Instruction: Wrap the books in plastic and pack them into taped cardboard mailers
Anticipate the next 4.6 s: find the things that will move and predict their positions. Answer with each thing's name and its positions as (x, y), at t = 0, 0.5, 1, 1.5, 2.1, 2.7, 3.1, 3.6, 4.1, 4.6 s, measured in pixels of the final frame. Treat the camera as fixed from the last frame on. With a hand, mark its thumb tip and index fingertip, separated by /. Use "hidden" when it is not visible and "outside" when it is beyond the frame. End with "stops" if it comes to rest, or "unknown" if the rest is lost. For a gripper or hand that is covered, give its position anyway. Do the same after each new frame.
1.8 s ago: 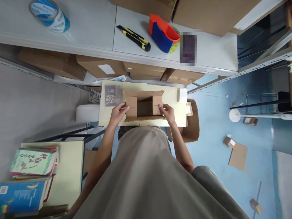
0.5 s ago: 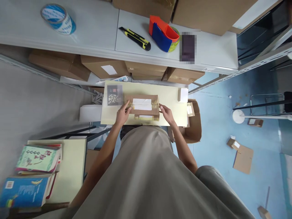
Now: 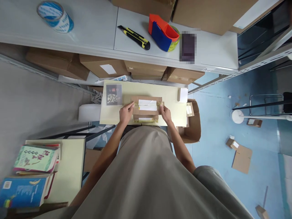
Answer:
orange and blue tape dispenser: (163, 33) (163, 33) (163, 33) (161, 33) (148, 105) (143, 113) (144, 116) (144, 119) (145, 120) (153, 104)
left hand: (134, 105)/(135, 102) (134, 105)/(135, 104) (144, 65)/(148, 63) (144, 76)/(149, 73) (143, 114)/(142, 111) (136, 114)/(132, 105) (136, 118)/(137, 112) (137, 120)/(137, 114) (137, 112)/(137, 115) (121, 102)/(123, 104)
right hand: (160, 105)/(160, 112) (160, 105)/(161, 111) (168, 54)/(172, 44) (159, 37)/(163, 37) (147, 111)/(145, 107) (144, 120)/(145, 116) (146, 124)/(150, 121) (147, 126)/(150, 122) (145, 122)/(153, 122) (149, 108)/(160, 109)

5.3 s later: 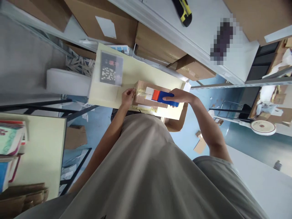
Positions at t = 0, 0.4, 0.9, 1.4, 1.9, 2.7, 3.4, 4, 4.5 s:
small cardboard mailer box with white labels: (149, 97) (155, 100) (159, 103) (162, 104) (161, 102) (152, 102) (166, 115) (151, 101) (155, 103)
orange and blue tape dispenser: (165, 98) (167, 100) (174, 105) (193, 117) (177, 109) (172, 100) (202, 17) (204, 20) (204, 20)
left hand: (136, 89)/(133, 90) (154, 90)/(152, 81) (156, 93)/(153, 84) (155, 93)/(153, 84) (151, 92)/(148, 83) (140, 92)/(136, 83) (193, 76)/(210, 53) (143, 97)/(133, 87) (137, 96)/(137, 94)
right hand: (162, 101)/(170, 103) (164, 104)/(173, 105) (175, 110)/(180, 111) (191, 118)/(195, 122) (175, 110)/(180, 112) (174, 104)/(175, 106) (213, 33)/(216, 20) (155, 104)/(164, 98) (167, 104)/(164, 101)

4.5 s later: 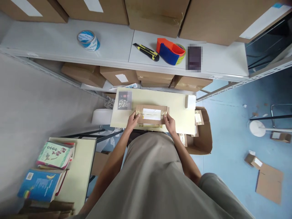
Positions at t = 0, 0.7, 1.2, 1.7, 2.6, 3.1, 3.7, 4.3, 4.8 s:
small cardboard mailer box with white labels: (152, 116) (152, 110) (152, 108) (152, 110) (156, 107) (155, 108) (154, 106) (151, 104) (150, 103)
left hand: (140, 114)/(141, 112) (137, 117)/(139, 115) (136, 104)/(135, 101) (137, 112)/(137, 109) (143, 115)/(138, 105) (139, 110)/(140, 106) (140, 110)/(139, 106) (128, 107)/(128, 106) (132, 104)/(126, 100)
right hand: (166, 116)/(165, 114) (169, 118)/(167, 118) (168, 108)/(167, 106) (167, 114)/(169, 109) (173, 112)/(171, 113) (178, 112)/(179, 107) (141, 106)/(144, 109) (141, 107)/(141, 107) (147, 109)/(147, 109)

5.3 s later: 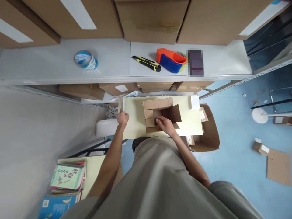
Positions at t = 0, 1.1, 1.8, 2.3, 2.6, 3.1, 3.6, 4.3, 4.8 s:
plastic-wrapped dark book: hidden (174, 109) (156, 120) (153, 122) (155, 121) (162, 122) (162, 122) (162, 122) hidden
right hand: (157, 120)/(156, 120) (178, 112)/(179, 102) (162, 117)/(156, 114) (159, 117)/(153, 116) (162, 118)/(157, 114) (170, 123)/(170, 115) (169, 128)/(168, 118) (172, 114)/(172, 105) (174, 116)/(172, 114)

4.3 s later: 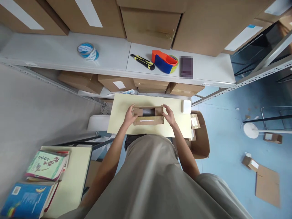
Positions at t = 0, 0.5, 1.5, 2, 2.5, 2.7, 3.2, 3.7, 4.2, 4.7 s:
orange and blue tape dispenser: (165, 62) (165, 62) (162, 61) (159, 105) (150, 116) (148, 121) (148, 126) (146, 127) (154, 113) (154, 114)
left hand: (138, 114)/(136, 105) (136, 116)/(136, 116) (156, 83)/(162, 83) (147, 118)/(147, 115) (145, 127)/(146, 124) (138, 121)/(136, 114) (138, 123)/(140, 122) (138, 121)/(139, 123) (126, 112)/(127, 115) (134, 114)/(134, 115)
right hand: (162, 113)/(163, 104) (164, 114)/(163, 114) (162, 67)/(163, 62) (154, 109)/(157, 105) (147, 124)/(149, 120) (146, 130)/(148, 124) (150, 135)/(152, 130) (146, 130)/(152, 130) (150, 117)/(161, 116) (149, 118)/(158, 117)

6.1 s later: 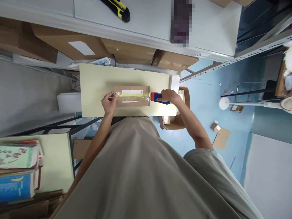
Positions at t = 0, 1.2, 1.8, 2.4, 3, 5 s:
small cardboard mailer box with white labels: (132, 96) hidden (120, 98) (120, 98) (120, 98) (118, 96)
orange and blue tape dispenser: (160, 98) (144, 107) (143, 131) (142, 141) (151, 133) (157, 113)
right hand: (157, 103)/(161, 99) (143, 105)/(143, 109) (142, 138)/(145, 130) (142, 146)/(144, 137) (152, 139)/(154, 131) (154, 117)/(157, 113)

